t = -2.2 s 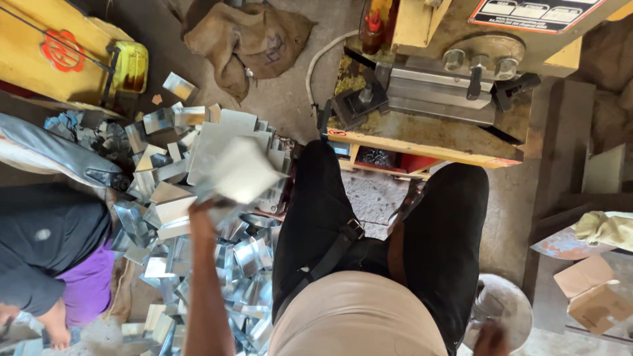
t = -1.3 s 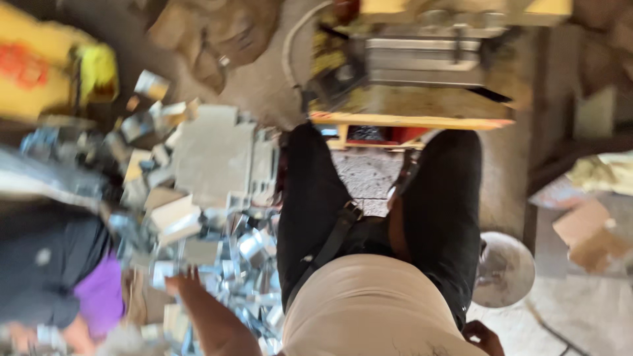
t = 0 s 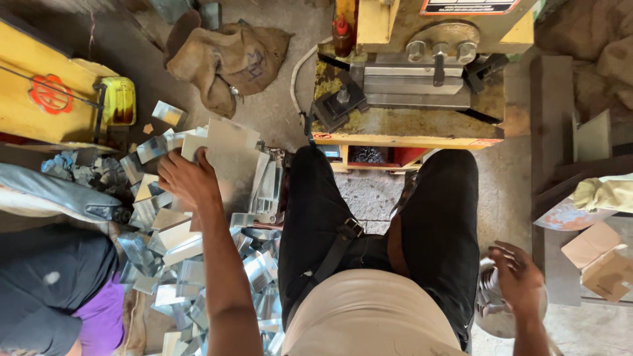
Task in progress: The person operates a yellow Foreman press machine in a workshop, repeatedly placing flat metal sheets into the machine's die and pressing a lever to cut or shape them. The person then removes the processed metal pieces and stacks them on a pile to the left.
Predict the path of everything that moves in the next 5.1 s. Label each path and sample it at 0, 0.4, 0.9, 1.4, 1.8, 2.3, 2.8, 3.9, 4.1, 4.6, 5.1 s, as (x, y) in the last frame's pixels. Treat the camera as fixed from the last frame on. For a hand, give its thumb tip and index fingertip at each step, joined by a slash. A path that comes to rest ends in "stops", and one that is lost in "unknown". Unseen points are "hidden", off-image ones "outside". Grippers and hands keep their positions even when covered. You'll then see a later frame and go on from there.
notched metal sheet: (226, 163) (321, 160) (412, 136) (408, 119) (411, 115) (422, 112) (418, 132) (411, 116) (418, 96) (441, 116) (402, 114)
left hand: (202, 147)/(181, 153) (290, 145)/(283, 146) (371, 154)/(372, 154) (359, 131)/(365, 137) (341, 125)/(362, 130) (356, 140)/(376, 124) (385, 150)/(382, 139) (332, 138)/(362, 147) (340, 142)/(371, 141) (393, 156)/(405, 146) (366, 146)/(366, 133)
right hand: (497, 255)/(499, 246) (435, 229)/(449, 193) (448, 154)/(452, 130) (459, 129)/(462, 112) (496, 119)/(470, 107) (474, 127)/(465, 120) (483, 165)/(498, 145) (497, 140)/(473, 125) (500, 114)/(458, 117) (482, 134)/(475, 128) (412, 148)/(404, 151)

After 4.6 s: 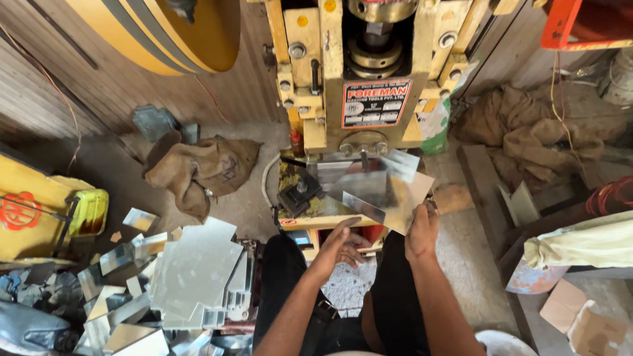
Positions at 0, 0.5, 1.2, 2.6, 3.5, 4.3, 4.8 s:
notched metal sheet: (381, 191) (352, 191) (357, 188) (355, 176) (352, 172) (143, 304) hidden
left hand: (345, 225)/(357, 217) (326, 220)/(325, 209) (344, 235)/(347, 229) (327, 200)/(318, 183) (334, 202)/(313, 174) (302, 275)/(302, 266) (197, 245)/(173, 238)
right hand: (415, 204)/(410, 199) (364, 219)/(359, 222) (367, 216)/(366, 219) (375, 200)/(395, 178) (389, 187)/(393, 169) (268, 279)/(265, 280) (346, 240)/(340, 240)

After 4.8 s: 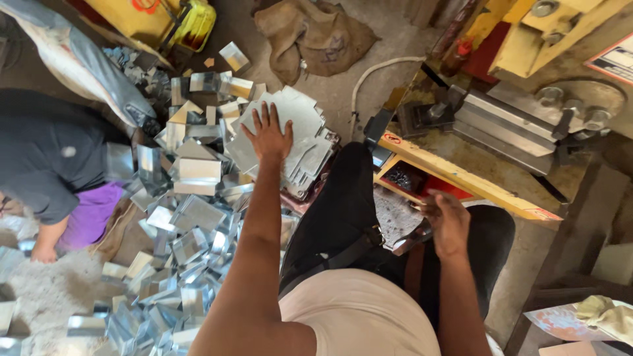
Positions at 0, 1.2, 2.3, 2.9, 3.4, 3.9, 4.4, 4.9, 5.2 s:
notched metal sheet: (276, 133) (463, 167) (500, 138) (474, 155) (483, 155) (486, 151) (488, 145) stops
left hand: (289, 121)/(270, 103) (424, 148)/(424, 145) (422, 132)/(437, 143) (454, 176)/(448, 149) (430, 164)/(433, 169) (424, 147)/(431, 160) (436, 144)/(452, 154) (442, 158)/(445, 148) (441, 168)/(439, 158)
right hand: (440, 197)/(432, 192) (487, 213)/(485, 200) (578, 181)/(539, 168) (486, 262)/(473, 245) (509, 200)/(528, 185) (558, 194)/(532, 179) (541, 173)/(534, 165) (482, 186)/(470, 185) (484, 183)/(473, 183)

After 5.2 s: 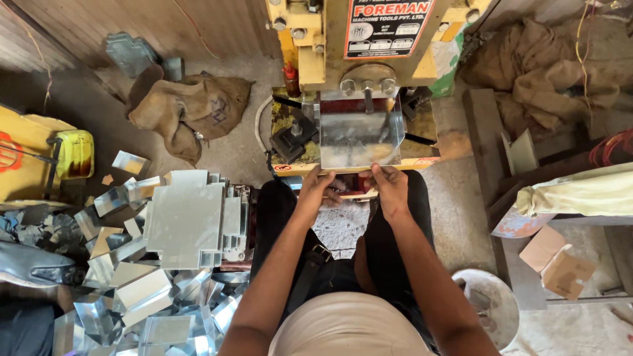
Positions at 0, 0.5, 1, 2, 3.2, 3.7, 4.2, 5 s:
notched metal sheet: (360, 133) (364, 125) (372, 175) (359, 118) (242, 248) hidden hidden hidden
notched metal sheet: (185, 220) (185, 220) (185, 220) (185, 220) (185, 220) (185, 220) (185, 220) (190, 205)
left hand: (333, 173)/(332, 164) (360, 139)/(366, 154) (326, 157)/(350, 170) (328, 143)/(310, 134) (217, 278)/(215, 274) outside (187, 198)/(155, 192) (236, 190)/(196, 183)
right hand: (374, 166)/(368, 169) (402, 163)/(378, 167) (423, 154)/(393, 145) (384, 141)/(402, 124) (293, 229)/(285, 215) (298, 217)/(293, 215) (329, 199)/(324, 199) (330, 204)/(324, 203)

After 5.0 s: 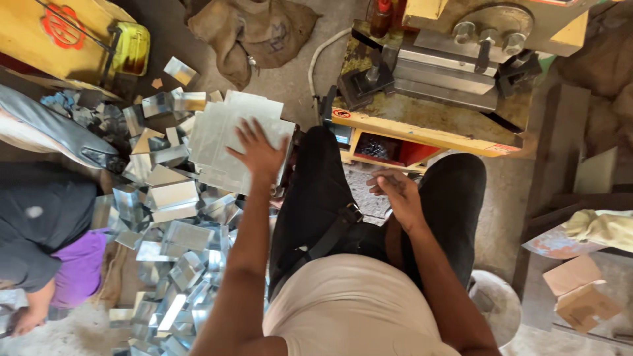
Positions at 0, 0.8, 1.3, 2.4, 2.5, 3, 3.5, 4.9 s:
notched metal sheet: (240, 141) (326, 130) (398, 158) (434, 119) (434, 121) (431, 129) (430, 121) (427, 127)
left hand: (286, 138)/(249, 121) (294, 140)/(282, 116) (367, 151)/(368, 126) (393, 147)/(389, 115) (391, 146)/(388, 115) (380, 146)/(388, 128) (357, 126)/(373, 141) (373, 149)/(376, 149)
right hand: (381, 180)/(375, 177) (411, 165)/(404, 163) (444, 180)/(421, 174) (483, 154)/(493, 135) (482, 156)/(493, 137) (481, 164)/(479, 147) (523, 159)/(495, 137) (466, 173)/(472, 155)

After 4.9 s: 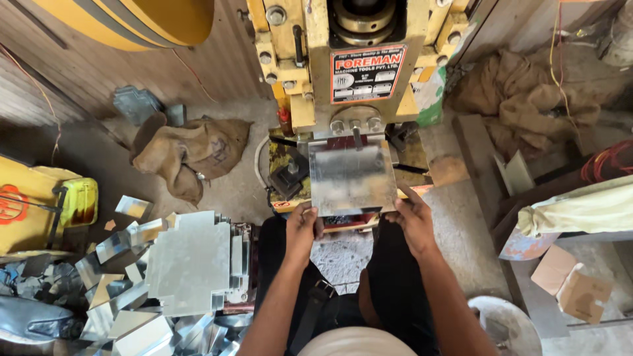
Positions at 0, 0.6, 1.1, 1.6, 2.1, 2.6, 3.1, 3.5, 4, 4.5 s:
notched metal sheet: (352, 176) (351, 174) (350, 163) (347, 169) (353, 165) (354, 158) (354, 163) (350, 157) (351, 155) (356, 186)
left hand: (315, 210)/(319, 208) (297, 199)/(318, 198) (297, 192)/(321, 203) (326, 194)/(326, 185) (345, 230)/(346, 224) (360, 178)/(365, 191) (320, 194)/(318, 178) (321, 183)/(312, 168) (323, 182)/(304, 180) (324, 209)/(317, 197)
right hand: (397, 202)/(397, 186) (411, 183)/(395, 183) (397, 160)/(390, 162) (365, 196)/(358, 201) (373, 190)/(366, 195) (410, 188)/(381, 188) (379, 190)/(392, 161) (373, 178)/(387, 156) (375, 174)/(390, 155) (406, 173)/(386, 173)

